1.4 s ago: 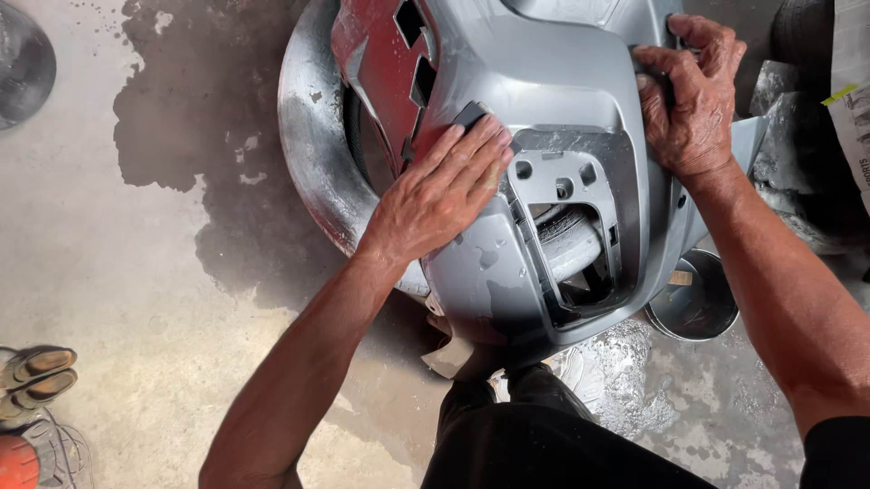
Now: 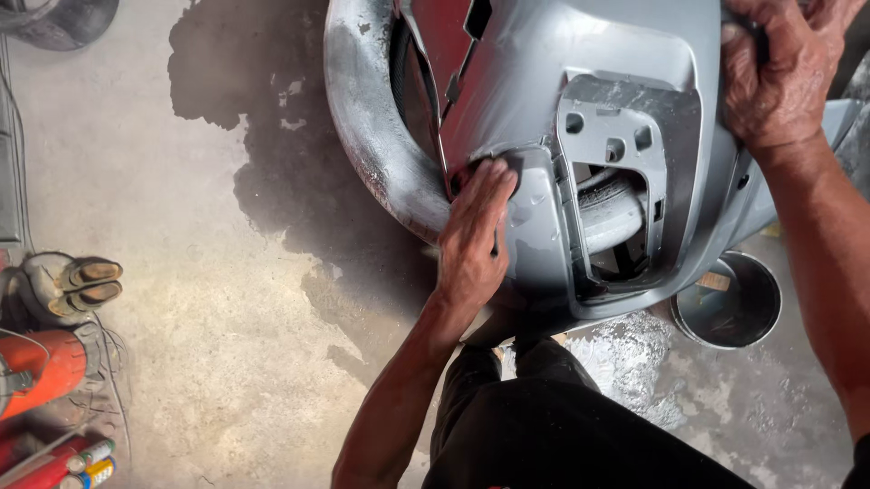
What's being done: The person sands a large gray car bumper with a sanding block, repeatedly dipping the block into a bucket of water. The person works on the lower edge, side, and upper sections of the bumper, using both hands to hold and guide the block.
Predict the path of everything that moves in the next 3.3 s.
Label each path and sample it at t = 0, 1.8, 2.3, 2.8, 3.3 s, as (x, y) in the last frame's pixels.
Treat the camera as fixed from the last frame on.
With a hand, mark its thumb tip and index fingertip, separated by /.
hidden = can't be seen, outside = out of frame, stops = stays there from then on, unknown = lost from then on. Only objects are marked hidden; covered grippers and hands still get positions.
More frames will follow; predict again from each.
small dark gray sanding block: (489, 168) (423, 176) (492, 74) hidden hidden
large gray car bumper: (618, 84) hidden (522, 85) (505, 76) (485, 79)
left hand: (494, 226)/(500, 197) (435, 231)/(458, 208) (483, 114)/(488, 68) (662, 197)/(627, 154) (648, 116)/(620, 73)

